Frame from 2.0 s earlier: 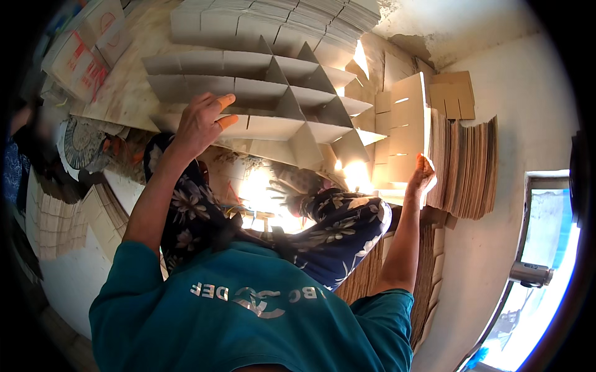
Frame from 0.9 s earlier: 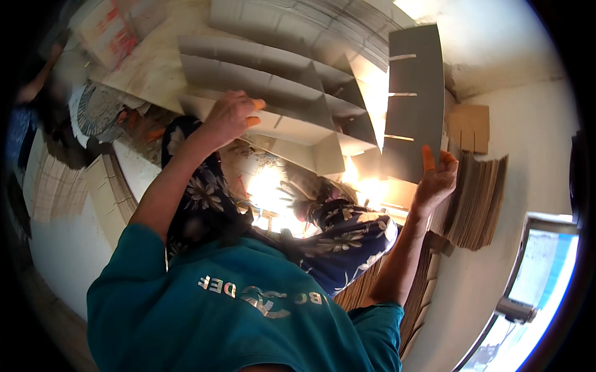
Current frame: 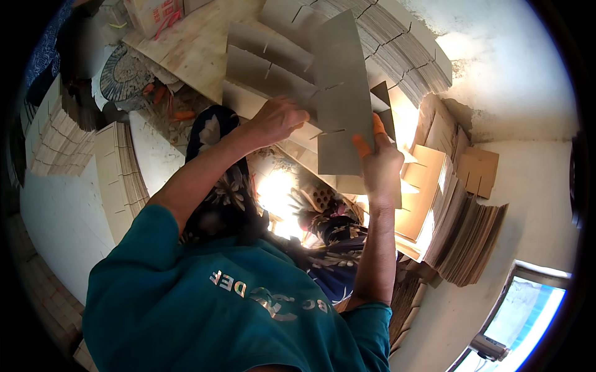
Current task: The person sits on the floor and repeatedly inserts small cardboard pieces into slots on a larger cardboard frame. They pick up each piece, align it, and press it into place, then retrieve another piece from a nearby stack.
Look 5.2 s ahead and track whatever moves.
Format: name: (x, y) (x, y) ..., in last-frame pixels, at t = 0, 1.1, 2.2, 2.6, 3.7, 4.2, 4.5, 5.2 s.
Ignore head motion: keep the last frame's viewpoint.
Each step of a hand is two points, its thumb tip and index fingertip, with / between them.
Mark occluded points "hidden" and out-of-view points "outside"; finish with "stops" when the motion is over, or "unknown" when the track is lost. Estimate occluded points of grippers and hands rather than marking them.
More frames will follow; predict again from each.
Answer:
cardboard divider grid: (293, 98) (332, 118) (320, 114) (279, 88) (340, 104) (340, 96) (331, 95) (313, 103)
short slotted cardboard strip: (342, 95) (318, 110) (318, 110) hidden hidden hidden hidden hidden
short slotted cardboard strip: hidden (425, 179) (455, 128) (316, 64) (293, 67) (278, 68) (278, 71) (275, 86)
left hand: (299, 122)/(300, 122) (289, 119)/(304, 96) (255, 99)/(257, 79) (260, 98)/(264, 88) (265, 100)/(267, 90) (266, 97)/(268, 90) (266, 95)/(270, 86) (264, 105)/(277, 82)
right hand: (366, 136)/(375, 117) (418, 190)/(431, 183) (442, 170)/(459, 165) (344, 113)/(359, 79) (310, 106)/(321, 79) (298, 95)/(296, 81) (289, 99)/(289, 91) (313, 97)/(333, 84)

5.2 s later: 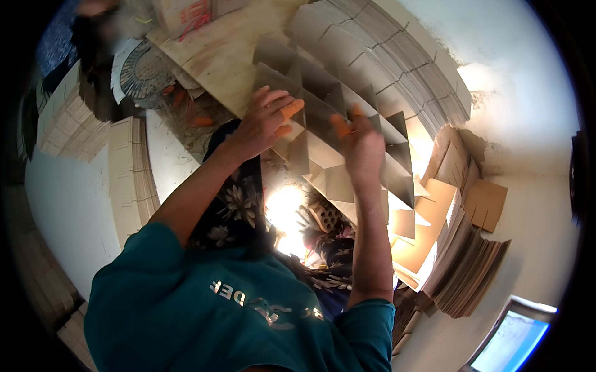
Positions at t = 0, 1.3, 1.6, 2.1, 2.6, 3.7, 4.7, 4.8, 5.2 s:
cardboard divider grid: (333, 128) (402, 257) (396, 330) (374, 358) (374, 358) hidden hidden hidden hidden
short slotted cardboard strip: hidden (425, 226) (425, 226) (425, 226) (425, 226) (434, 224) (457, 135) (460, 142) (471, 134)
long slotted cardboard strip: hidden hidden hidden hidden hidden (375, 82) (360, 90) stops
left hand: (285, 125)/(300, 104) (374, 221)/(405, 222) (338, 182)/(364, 181) (263, 176)/(275, 163) (272, 185)/(277, 172) (373, 119)/(383, 104) (388, 113)/(391, 110) (388, 112)/(391, 108) (391, 112)/(394, 112)
right hand: (334, 122)/(355, 111) (386, 282)/(409, 268) (363, 368)/(377, 364) (340, 333)/(343, 334) (388, 303)/(396, 301) (428, 251)/(426, 259) (438, 183)/(456, 178) (441, 184)/(459, 179) (455, 182)/(471, 176)

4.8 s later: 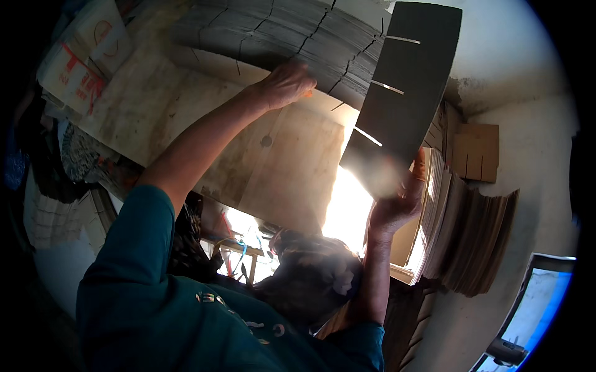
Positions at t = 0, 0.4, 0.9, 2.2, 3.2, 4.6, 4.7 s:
short slotted cardboard strip: (402, 95) (412, 79) (390, 89) (369, 84) (366, 81) (351, 111) (347, 111)
long slotted cardboard strip: (261, 79) (263, 81) (255, 99) (255, 139) (277, 163) (274, 175) (274, 175)
long slotted cardboard strip: hidden hidden hidden (254, 69) (259, 70) (237, 105) (237, 105)
left hand: (305, 91)/(306, 85) (310, 89)/(314, 88) (306, 116)/(300, 114) (315, 159)/(316, 155) (309, 79)/(316, 76) (315, 122)/(326, 118) (314, 125)/(324, 119)
right hand: (392, 163)/(417, 148) (407, 158)/(432, 141) (382, 162)/(407, 143) (360, 153)/(372, 139) (352, 156)/(386, 128) (349, 177)/(369, 146) (350, 178)/(369, 148)

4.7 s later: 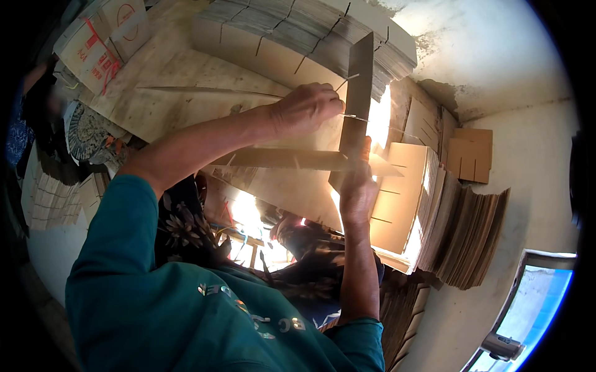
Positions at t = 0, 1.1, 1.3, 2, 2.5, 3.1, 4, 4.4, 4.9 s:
short slotted cardboard strip: (356, 107) (364, 95) (361, 102) (355, 120) (338, 142) (321, 141) stops
long slotted cardboard strip: (289, 159) (286, 169) (281, 176) (278, 180) (267, 183) (255, 171) (244, 167) (238, 172) (239, 169)
long slotted cardboard strip: (261, 93) (295, 127) (290, 135) (286, 145) (271, 153) (213, 139) stops
long slotted cardboard strip: (275, 58) (269, 56) (270, 61) (270, 70) (261, 89) (260, 111) (214, 103) stops
short slotted cardboard strip: (400, 195) (400, 195) (400, 195) (400, 195) (400, 195) (398, 197) (393, 150) (306, 147) (302, 144)
left hand: (327, 117)/(336, 111) (316, 69)/(321, 66) (317, 72)/(322, 71) (321, 79)/(324, 78) (308, 99)/(310, 95) (260, 106)/(268, 84) (243, 173)/(243, 164) (250, 172)/(248, 167) (255, 172)/(250, 167)
right hand: (354, 167)/(373, 140) (351, 176)/(374, 154) (348, 183)/(369, 161) (348, 191)/(362, 167) (346, 205)/(357, 175) (406, 218)/(427, 210) (398, 205)/(429, 180) (344, 188)/(354, 148) (338, 175)/(342, 143)

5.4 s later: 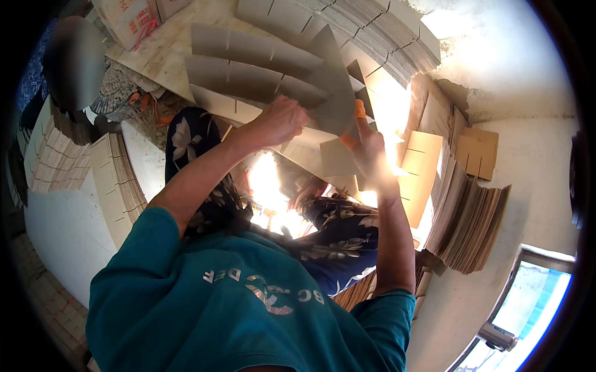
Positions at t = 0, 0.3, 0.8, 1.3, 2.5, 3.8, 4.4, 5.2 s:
long slotted cardboard strip: (277, 130) (276, 128) (275, 125) (299, 131) (284, 123) (265, 123) (267, 120) (290, 125)
short slotted cardboard strip: (335, 100) (331, 107) (335, 113) stops
short slotted cardboard strip: (421, 175) (421, 175) (421, 175) (419, 176) (473, 158) (295, 83) (286, 83) (287, 96)
left hand: (295, 132)/(290, 129) (295, 130)/(290, 126) (294, 128)/(289, 122) (274, 119)/(278, 99) (257, 114)/(259, 95) (266, 110)/(266, 106) (269, 107)/(268, 104) (262, 111)/(270, 89)
right hand: (346, 140)/(358, 104) (347, 149)/(353, 106) (339, 152)/(343, 124) (411, 199)/(429, 198) (456, 181)/(461, 181) (332, 109)/(337, 83) (316, 108)/(316, 99) (425, 179)/(439, 171)

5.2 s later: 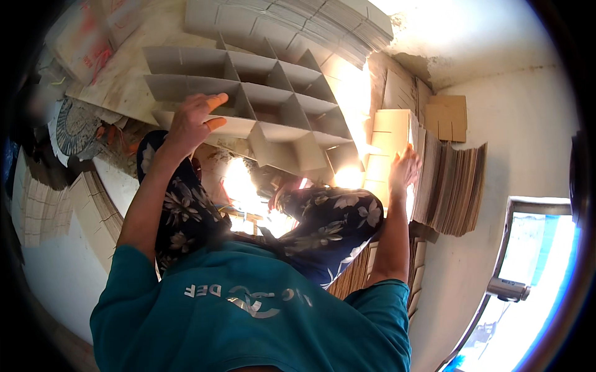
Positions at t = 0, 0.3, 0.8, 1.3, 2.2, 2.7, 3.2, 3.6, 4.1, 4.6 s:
long slotted cardboard strip: (250, 128) (250, 129) (249, 126) (204, 125) (201, 127) (202, 127) (200, 129) (202, 126) (205, 118) (247, 123)
long slotted cardboard strip: (242, 65) (242, 65) (242, 65) (242, 65) (242, 65) (242, 65) (242, 65) (242, 65) (242, 65) (226, 61)
short slotted cardboard strip: (242, 100) (242, 100) (242, 100) (242, 100) (242, 100) (242, 100) (242, 100) (242, 100) (242, 100) (259, 102)
short slotted cardboard strip: (388, 149) (390, 156) (438, 114) (189, 74) (175, 78) (174, 80) (177, 80) (180, 79) (189, 89) (201, 96)
left hand: (220, 120)/(224, 98) (209, 118)/(211, 91) (193, 117)/(191, 92) (188, 113)/(187, 105) (191, 111)/(190, 106) (196, 109)/(195, 105) (198, 104)/(198, 102) (200, 105)/(199, 103) (200, 109)/(199, 103) (207, 102)/(216, 69)
right hand: (397, 154)/(409, 144) (396, 179)/(410, 177) (425, 140)/(440, 141) (242, 89)/(249, 47) (226, 82)/(220, 46) (221, 83)/(218, 66) (214, 88)/(213, 73) (218, 90)/(211, 63) (221, 101)/(216, 96) (283, 66)/(307, 56)

